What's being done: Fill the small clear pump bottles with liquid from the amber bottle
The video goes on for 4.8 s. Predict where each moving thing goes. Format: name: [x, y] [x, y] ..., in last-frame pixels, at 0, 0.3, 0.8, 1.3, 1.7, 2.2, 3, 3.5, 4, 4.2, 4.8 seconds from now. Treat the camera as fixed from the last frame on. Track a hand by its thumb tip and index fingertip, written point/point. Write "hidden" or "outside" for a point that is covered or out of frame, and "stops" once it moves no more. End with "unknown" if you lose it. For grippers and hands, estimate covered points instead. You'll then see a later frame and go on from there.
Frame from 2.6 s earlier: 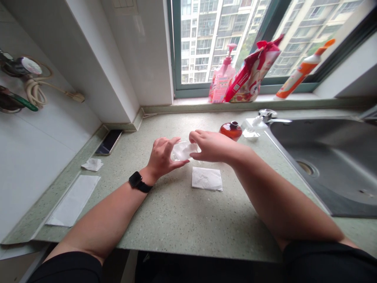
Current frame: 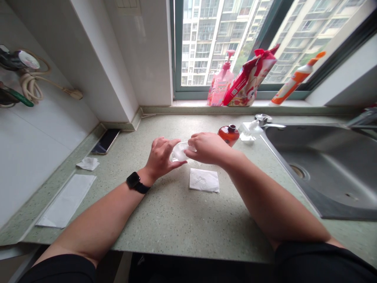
small clear plastic container: [181, 152] [180, 149] [181, 146] [179, 144] [210, 116] [279, 124] [261, 140] [272, 143] stops
amber bottle: [229, 136] [229, 136] [229, 136] [229, 136] [229, 136] [229, 136] [229, 136] [229, 136] [211, 144] [197, 151] [188, 146]
left hand: [187, 163]/[181, 142] [187, 160]/[179, 141] [184, 158]/[172, 135] [184, 156]/[171, 133] [175, 148]/[172, 135] [181, 154]/[181, 149] [180, 154]/[181, 151] [179, 154]/[181, 149] [187, 162]/[184, 142] [189, 167]/[187, 142] [184, 158]/[179, 140]
right hand: [186, 150]/[193, 153] [183, 146]/[194, 153] [182, 148]/[178, 137] [179, 141]/[177, 138] [215, 112]/[210, 107] [284, 115]/[280, 111] [267, 137]/[261, 132] [230, 136]/[252, 109] [207, 152]/[223, 125] [195, 164]/[206, 132] [222, 143]/[222, 132]

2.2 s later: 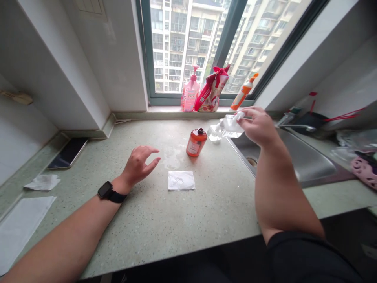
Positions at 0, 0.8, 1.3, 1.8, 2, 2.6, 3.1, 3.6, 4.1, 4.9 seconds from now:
small clear plastic container: [230, 127] [222, 140] [224, 143] stops
amber bottle: [196, 142] [196, 142] [196, 142] [183, 146] [171, 154] [164, 149] [163, 150] [164, 150] [167, 153] [165, 153]
black bottle cap: hidden hidden hidden hidden [200, 144] [199, 143] [195, 141] [189, 146] [185, 148] [183, 147]
left hand: [158, 158]/[158, 154] [157, 159]/[158, 155] [156, 159]/[158, 154] [164, 165]/[160, 146] [166, 170]/[162, 146] [161, 162]/[155, 145] [161, 162]/[155, 145] stops
right hand: [236, 120]/[233, 116] [228, 137]/[224, 133] [200, 138]/[214, 115] [182, 153]/[193, 128] [171, 166]/[179, 136] [195, 145]/[195, 135] [193, 144]/[190, 139] [189, 144]/[189, 143] [187, 146]/[188, 144] [184, 150]/[182, 144]

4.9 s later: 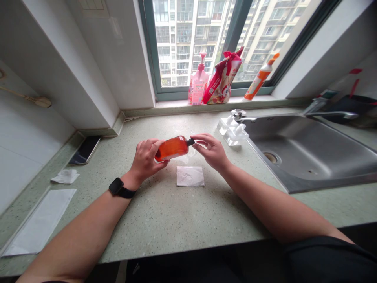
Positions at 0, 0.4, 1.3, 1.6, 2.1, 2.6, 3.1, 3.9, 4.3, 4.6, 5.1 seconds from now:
amber bottle: [173, 149] [173, 150] [173, 150] [173, 150] [175, 151] [178, 149] [220, 124] [224, 129] stops
black bottle cap: [191, 141] [192, 144] [191, 144] [191, 144] [193, 145] [196, 140] [228, 112] [222, 118] stops
folded white tissue: [190, 176] [190, 176] [190, 176] [190, 176] [190, 176] [190, 176] [190, 176] [190, 176] [190, 178] [187, 171] [178, 137]
right hand: [192, 145]/[190, 139] [194, 146]/[190, 143] [198, 143]/[193, 145] [193, 149]/[190, 139] [194, 149]/[191, 145] [181, 157]/[181, 138] [213, 128]/[225, 116] [213, 130]/[228, 113] [216, 134]/[214, 125] [210, 137]/[207, 131] [204, 139]/[200, 138]

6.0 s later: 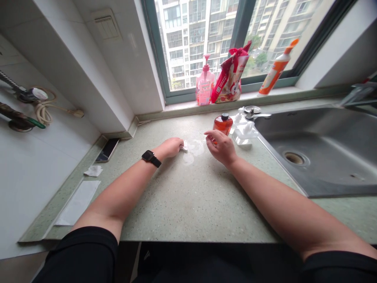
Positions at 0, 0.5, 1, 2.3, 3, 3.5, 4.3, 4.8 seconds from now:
folded white tissue: [184, 146] [189, 165] [162, 149] [178, 147] [191, 139] [198, 163] [180, 155] [182, 155]
left hand: [181, 147]/[183, 152] [185, 165]/[187, 171] [159, 152]/[161, 153] [176, 153]/[178, 152] [186, 141]/[190, 140] [202, 163]/[198, 167] [177, 148]/[176, 152] [177, 153]/[175, 154]
right hand: [208, 139]/[203, 137] [207, 139]/[202, 137] [203, 141]/[199, 139] [203, 141]/[200, 138] [212, 134]/[207, 132] [206, 136]/[202, 137] [186, 155]/[187, 154] [189, 152]/[191, 150]

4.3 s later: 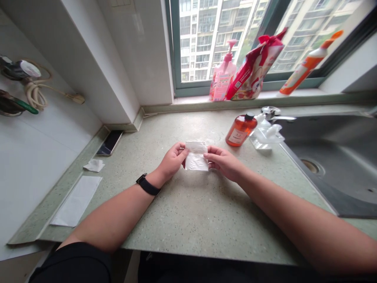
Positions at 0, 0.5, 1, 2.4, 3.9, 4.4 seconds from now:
amber bottle: [241, 130] [241, 130] [241, 130] [241, 130] [233, 130] [197, 152]
black bottle cap: [249, 118] [249, 118] [249, 118] [249, 118] [245, 118] [210, 143]
folded white tissue: [196, 156] [199, 158] [200, 157] [204, 179] [206, 183] [206, 183]
left hand: [193, 149]/[189, 151] [193, 154]/[189, 154] [190, 157]/[190, 160] [200, 174]/[196, 172] [183, 147]/[184, 146] [202, 166]/[193, 142]
right hand: [202, 157]/[202, 155] [206, 154]/[207, 152] [209, 156]/[208, 156] [207, 174]/[210, 173] [228, 136]/[249, 114] [205, 161]/[210, 138]

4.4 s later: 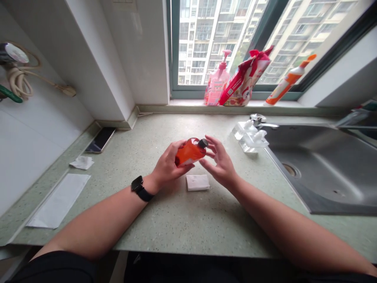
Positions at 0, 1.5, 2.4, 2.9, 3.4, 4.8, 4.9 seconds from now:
small clear plastic container: [253, 140] [253, 140] [253, 140] [253, 140] [253, 140] [225, 142] [211, 150]
amber bottle: [190, 152] [192, 158] [162, 134] [164, 145] stops
black bottle cap: [203, 144] [206, 152] [220, 143] [218, 145] [221, 146] hidden hidden
left hand: [194, 166]/[187, 143] [193, 171]/[194, 147] [167, 143]/[160, 125] [170, 156]/[162, 135] [158, 148]/[151, 134] [181, 176]/[185, 163] [186, 180]/[185, 156]
right hand: [198, 161]/[203, 139] [206, 151]/[206, 152] [217, 146]/[217, 141] [218, 148]/[214, 143] [218, 148]/[216, 141] [230, 134]/[236, 136] [213, 146]/[222, 147]

